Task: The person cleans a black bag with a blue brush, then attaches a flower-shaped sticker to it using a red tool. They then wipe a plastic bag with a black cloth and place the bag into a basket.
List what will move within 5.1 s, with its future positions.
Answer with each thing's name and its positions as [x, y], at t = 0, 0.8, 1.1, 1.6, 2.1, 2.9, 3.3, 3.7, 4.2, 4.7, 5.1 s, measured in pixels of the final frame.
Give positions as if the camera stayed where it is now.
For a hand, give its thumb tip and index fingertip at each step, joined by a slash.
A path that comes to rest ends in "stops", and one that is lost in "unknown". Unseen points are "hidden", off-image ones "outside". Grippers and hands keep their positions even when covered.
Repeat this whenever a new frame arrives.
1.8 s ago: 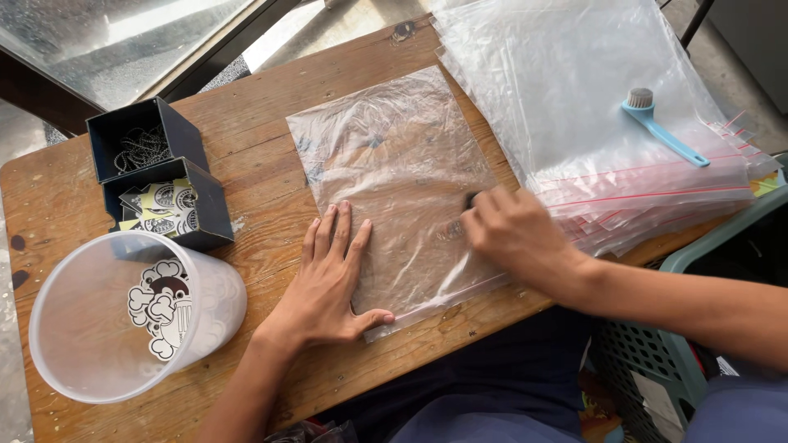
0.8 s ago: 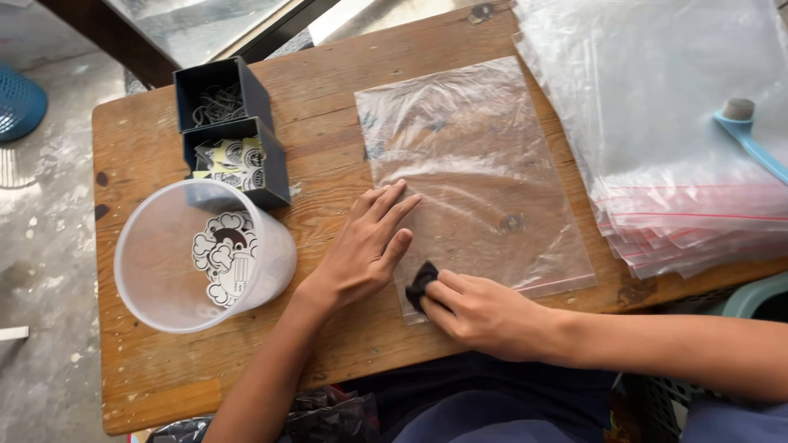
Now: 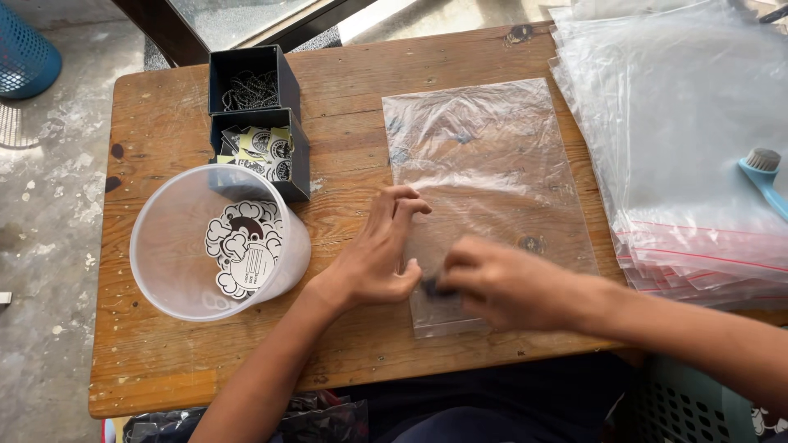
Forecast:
clear plastic zip bag with red seal: [486, 203] [486, 203] [496, 207] [535, 192] [477, 217] [490, 210] stops
black cloth: [436, 285] [411, 83] [549, 131] [651, 169] [664, 163] [430, 214] [404, 345] [418, 239] [438, 272] [382, 125] [415, 174]
left hand: [416, 266]/[428, 211] [433, 296]/[423, 230] [432, 281]/[429, 251] [426, 181]/[437, 199] [381, 134]/[396, 140] [406, 219]/[416, 184] [401, 221]/[411, 182] [398, 227]/[411, 182] [401, 249]/[413, 173] [429, 284]/[403, 178] [438, 287]/[402, 180]
right hand: [460, 295]/[446, 292] [416, 83]/[415, 75] [552, 130]/[543, 118] [657, 149]/[626, 142] [680, 143]/[667, 139] [439, 232]/[427, 204] [433, 353]/[420, 355] [441, 248]/[415, 229] [458, 274]/[443, 267] [396, 130]/[388, 115] [433, 177]/[416, 164]

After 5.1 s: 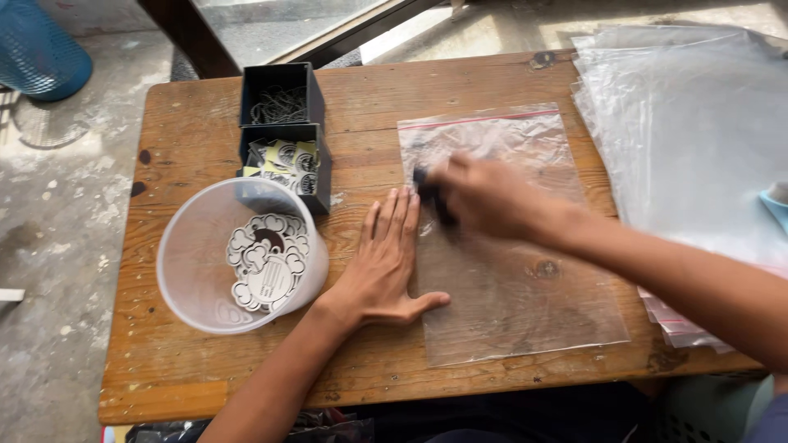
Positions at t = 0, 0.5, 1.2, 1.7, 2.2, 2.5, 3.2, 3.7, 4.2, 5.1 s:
black cloth: [431, 193] [476, 111] [521, 136] [442, 293] [516, 212] [541, 250] [609, 303] [437, 333] [427, 373] [494, 121]
left hand: [450, 307]/[418, 199] [452, 322]/[442, 213] [458, 334]/[452, 229] [453, 352]/[454, 233] [463, 351]/[470, 246] [465, 363]/[474, 250] [468, 349]/[477, 252] [434, 265]/[468, 238] [431, 259]/[455, 235] [430, 310]/[460, 277]
right hand: [448, 197]/[432, 183] [490, 125]/[482, 116] [538, 149]/[532, 140] [462, 315]/[451, 301] [534, 237]/[527, 221] [558, 284]/[556, 266] [630, 336]/[627, 307] [453, 341]/[435, 324] [463, 385]/[430, 382] [505, 115]/[491, 105]

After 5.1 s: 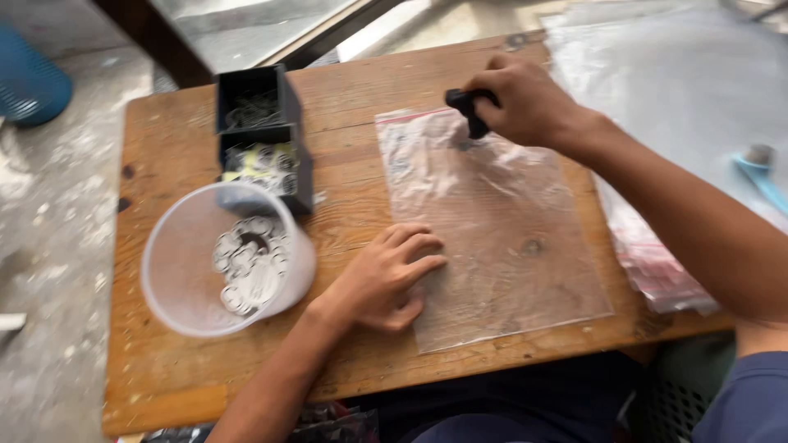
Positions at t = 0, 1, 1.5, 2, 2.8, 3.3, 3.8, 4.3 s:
clear plastic zip bag with red seal: [489, 221] [496, 146] [467, 212] [477, 203] [482, 200] stops
black cloth: [469, 108] [670, 150] stops
left hand: [419, 298]/[445, 263] [384, 166]/[394, 175] [408, 170]/[379, 135] [471, 311]/[469, 308] [414, 313]/[419, 287] [553, 348]/[529, 317] outside [715, 372]/[730, 328]
right hand: [477, 100]/[463, 92] [591, 255]/[588, 175] [574, 225]/[572, 223] [541, 278]/[552, 248] [602, 268]/[597, 251] [675, 340]/[698, 323] outside outside

